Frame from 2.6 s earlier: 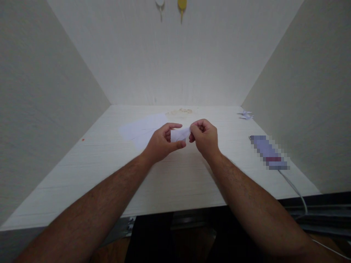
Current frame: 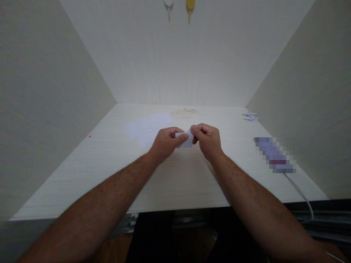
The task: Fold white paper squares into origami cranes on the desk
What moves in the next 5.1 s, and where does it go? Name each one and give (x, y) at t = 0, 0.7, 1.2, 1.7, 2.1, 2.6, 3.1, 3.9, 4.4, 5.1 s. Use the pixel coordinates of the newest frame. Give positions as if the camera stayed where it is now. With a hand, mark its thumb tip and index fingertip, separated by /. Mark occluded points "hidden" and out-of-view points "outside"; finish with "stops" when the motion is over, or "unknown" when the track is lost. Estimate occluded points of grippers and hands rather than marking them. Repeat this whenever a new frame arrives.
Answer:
folded white paper: (185, 140) (182, 137) (185, 133) (188, 134) (188, 133) (187, 137) (180, 128) (183, 135) stops
left hand: (189, 136)/(186, 138) (189, 135)/(182, 140) (191, 137)/(189, 138) (188, 135)/(184, 139) (187, 133)/(184, 138) (177, 123)/(185, 134) (179, 130)/(172, 126) (182, 134)/(179, 134) (183, 134)/(182, 133) (185, 137)/(181, 134)
right hand: (191, 126)/(193, 137) (185, 131)/(190, 137) (188, 131)/(192, 136) (191, 128)/(195, 133) (191, 129)/(195, 133) (191, 134)/(192, 132) (192, 130)/(194, 126) (189, 134)/(191, 136) (187, 136)/(190, 135) (188, 133)/(190, 133)

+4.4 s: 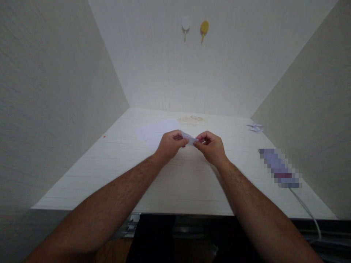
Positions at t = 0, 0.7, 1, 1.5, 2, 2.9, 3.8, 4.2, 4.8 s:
folded white paper: (189, 139) (191, 140) (189, 139) (191, 137) (192, 137) (191, 142) (190, 144) (191, 152) (196, 162)
left hand: (190, 140)/(189, 139) (192, 143)/(188, 140) (190, 141)/(188, 138) (187, 140)/(186, 140) (191, 145)/(192, 136) (189, 142)/(188, 134) (191, 144)/(187, 141) (191, 151)/(193, 143) (195, 161)/(197, 161)
right hand: (194, 142)/(197, 141) (195, 140)/(197, 139) (194, 142)/(196, 142) (198, 139)/(199, 136) (196, 139)/(198, 134) (195, 140)/(197, 140) (192, 143)/(195, 147) (198, 156)/(194, 155) (205, 168)/(200, 170)

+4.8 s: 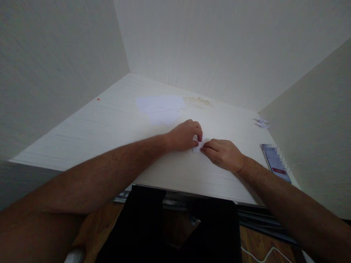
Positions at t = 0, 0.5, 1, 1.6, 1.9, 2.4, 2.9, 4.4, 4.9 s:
left hand: (197, 144)/(200, 144) (196, 150)/(200, 148) (195, 150)/(200, 147) (195, 150)/(199, 144) (196, 150)/(199, 147) (196, 151)/(202, 151) (194, 151)/(201, 155) (193, 151)/(196, 152) (194, 146)/(198, 148)
right hand: (206, 153)/(201, 154) (208, 151)/(202, 153) (205, 150)/(203, 152) (203, 146)/(205, 148) (203, 146)/(204, 148) (200, 148)/(205, 145) (201, 147)/(204, 145) (201, 152)/(208, 151) (209, 139)/(211, 143)

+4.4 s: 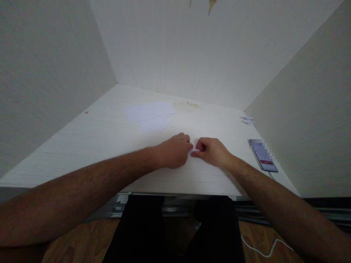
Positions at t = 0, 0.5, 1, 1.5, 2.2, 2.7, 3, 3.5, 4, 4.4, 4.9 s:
left hand: (186, 153)/(189, 154) (186, 149)/(190, 150) (190, 154)/(192, 153) (191, 157)/(196, 148) (191, 157)/(197, 149) (192, 157)/(195, 149) (191, 158)/(195, 151) stops
right hand: (193, 153)/(200, 152) (199, 141)/(202, 144) (200, 144)/(198, 140) (199, 143)/(200, 141) (199, 144)/(199, 144) (202, 149)/(195, 148) (202, 148)/(196, 149) (202, 147)/(197, 147) (201, 145)/(199, 143) (203, 146)/(202, 146) (201, 145)/(201, 147)

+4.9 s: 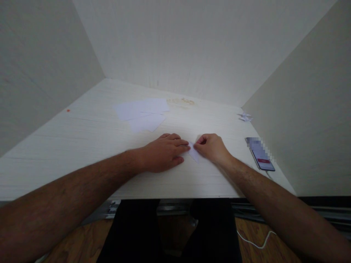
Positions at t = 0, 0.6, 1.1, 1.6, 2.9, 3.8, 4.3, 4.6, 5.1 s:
left hand: (183, 159)/(191, 149) (183, 158)/(190, 148) (183, 159)/(193, 153) (185, 160)/(194, 157) (184, 161)/(196, 156) (183, 161)/(194, 152) (184, 161)/(193, 153) (185, 161)/(193, 152) (185, 162)/(193, 158)
right hand: (196, 145)/(197, 147) (197, 145)/(196, 144) (202, 148)/(194, 150) (202, 151)/(198, 153) (198, 151)/(202, 157) (198, 151)/(200, 155) (198, 151)/(200, 155) (198, 151)/(200, 154) (198, 151)/(198, 151)

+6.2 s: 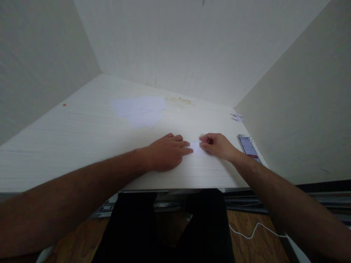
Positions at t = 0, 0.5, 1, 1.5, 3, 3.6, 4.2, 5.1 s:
right hand: (202, 145)/(200, 142) (195, 144)/(193, 145) (199, 148)/(193, 150) stops

